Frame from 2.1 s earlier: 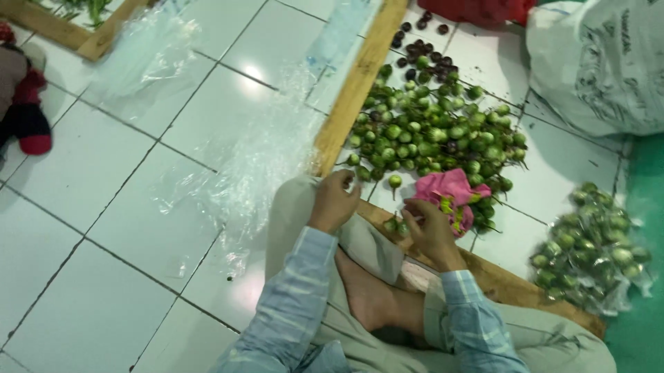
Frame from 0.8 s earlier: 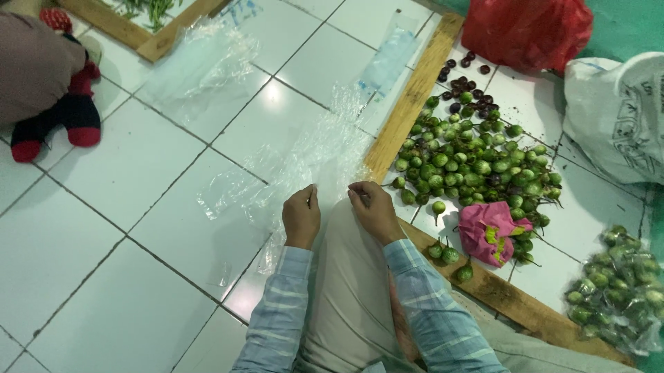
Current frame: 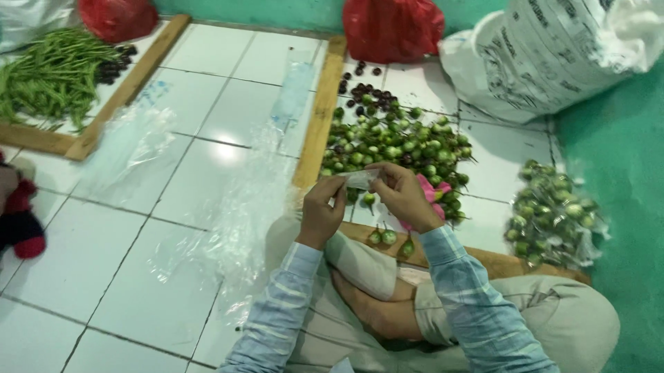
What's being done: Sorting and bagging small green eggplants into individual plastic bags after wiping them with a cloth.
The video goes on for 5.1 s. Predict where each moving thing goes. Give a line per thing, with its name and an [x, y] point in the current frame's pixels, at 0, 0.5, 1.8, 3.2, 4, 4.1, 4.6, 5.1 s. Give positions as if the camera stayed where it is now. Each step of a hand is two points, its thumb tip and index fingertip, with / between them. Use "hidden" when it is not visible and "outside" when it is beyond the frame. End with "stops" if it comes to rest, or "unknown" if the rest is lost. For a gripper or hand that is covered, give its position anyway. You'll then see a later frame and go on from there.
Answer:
small clear plastic bag: [359, 178] [393, 167] [378, 168] [389, 190] [388, 189] [392, 194] [391, 195] [397, 196]
small green eggplant: [389, 237] [389, 237] [389, 237] [389, 237] [407, 206] [418, 185] [396, 192] [394, 198]
left hand: [344, 184]/[350, 180] [410, 201]/[410, 178] [367, 179]/[374, 167] [375, 176]/[383, 172] [378, 183]/[380, 177] [380, 184]/[384, 181] [388, 179]/[394, 179] [391, 185]/[396, 183]
right hand: [375, 182]/[365, 169] [409, 187]/[406, 181] [405, 237]/[410, 240] [400, 212]/[400, 206] [407, 209]/[405, 203] [419, 192]/[419, 180] [392, 200]/[393, 183] [399, 199]/[400, 182]

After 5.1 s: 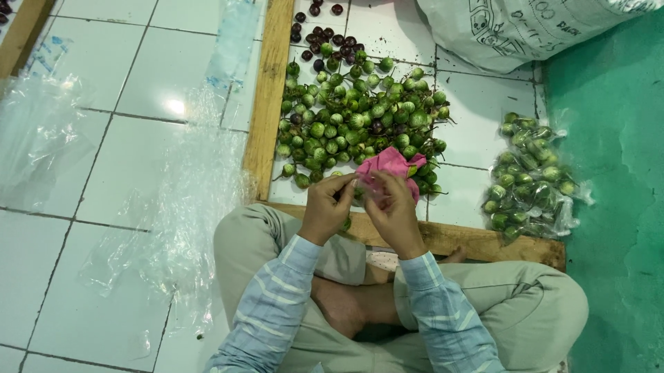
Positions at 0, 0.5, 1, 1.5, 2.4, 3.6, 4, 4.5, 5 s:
small clear plastic bag: [363, 191] [352, 193] [351, 192] [360, 202] [355, 202] [342, 204] [341, 201] [354, 201] [360, 192]
small green eggplant: [345, 224] [345, 224] [346, 218] [366, 193] hidden hidden hidden hidden hidden
left hand: [355, 179]/[361, 176] [339, 173]/[345, 170] [343, 176]/[347, 175] [356, 182]/[359, 182] [358, 189]/[358, 189] [341, 211]/[324, 203] [332, 201]/[325, 194] [335, 190]/[350, 180] [359, 208]/[366, 168]
right hand: [366, 194]/[366, 173] [382, 191]/[372, 190] [331, 226]/[350, 212] [353, 195]/[359, 179] [359, 204]/[352, 198] [352, 213]/[350, 211] [353, 213]/[350, 210] [370, 194]/[367, 194] [366, 206]/[369, 207]

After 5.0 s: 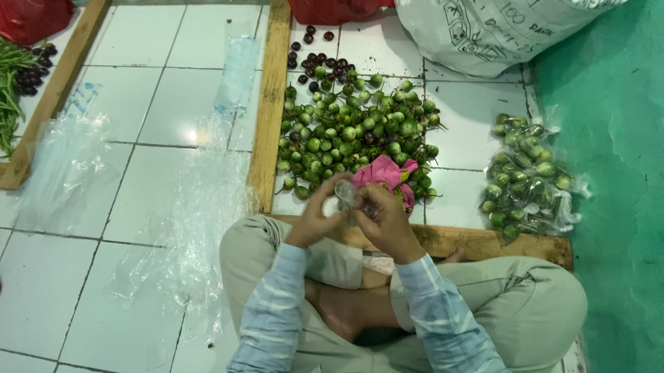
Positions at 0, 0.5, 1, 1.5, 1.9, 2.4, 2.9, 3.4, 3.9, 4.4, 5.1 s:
small clear plastic bag: [347, 197] [378, 203] [365, 240] [369, 239] [409, 167] [386, 245] [367, 231] [374, 225] [408, 213] [521, 152] [544, 140]
left hand: [347, 212]/[351, 174] [371, 216]/[380, 220] [371, 245]/[374, 247] [369, 244]/[358, 247] [389, 207]/[403, 197] [387, 240]/[398, 230] [362, 230]/[366, 224] [366, 227]/[369, 225] [406, 202]/[402, 204] [509, 160]/[481, 141] [532, 142]/[525, 121]
right hand: [353, 209]/[355, 209] [395, 179]/[407, 185] [380, 235]/[370, 236] [374, 234]/[381, 249] [407, 216]/[397, 215] [384, 231]/[378, 235] [370, 244]/[364, 226] [376, 229]/[376, 216] [418, 215]/[418, 209] [548, 145]/[551, 145] [556, 146]/[568, 147]

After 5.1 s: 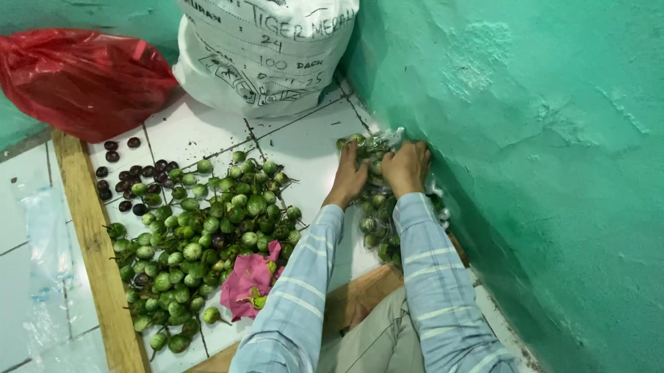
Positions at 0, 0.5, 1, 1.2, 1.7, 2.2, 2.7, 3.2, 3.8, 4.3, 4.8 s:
pink cloth: [252, 284] [252, 284] [252, 284] [252, 284] [252, 284] [252, 284] [246, 281] [240, 283] [208, 275] [214, 302] [240, 283]
left hand: [369, 162]/[355, 141] [344, 242]/[347, 226] outside outside outside outside [173, 317]/[170, 309] [193, 293]/[178, 286] [207, 296]/[195, 282] [200, 304]/[195, 287] [217, 288]/[224, 288]
right hand: [392, 153]/[404, 145] [340, 206]/[357, 197] [286, 326]/[301, 322] [288, 354]/[300, 345] outside outside/[270, 354] [251, 322]/[242, 271] [244, 277]/[237, 275] [185, 313]/[189, 301] [182, 291]/[174, 302] [191, 310]/[218, 296]

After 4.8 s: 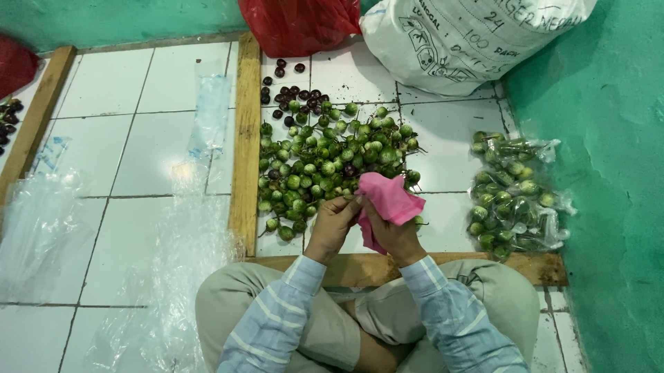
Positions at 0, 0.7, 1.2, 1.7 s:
pink cloth: [387, 204] [383, 202] [402, 196] [394, 201]
left hand: [361, 202]/[364, 205] [366, 199]/[369, 192] [361, 196]/[364, 187] [361, 198]/[363, 187]
right hand: [356, 203]/[370, 206] [365, 189]/[364, 208] [409, 182]/[396, 193] [395, 177]/[378, 174]

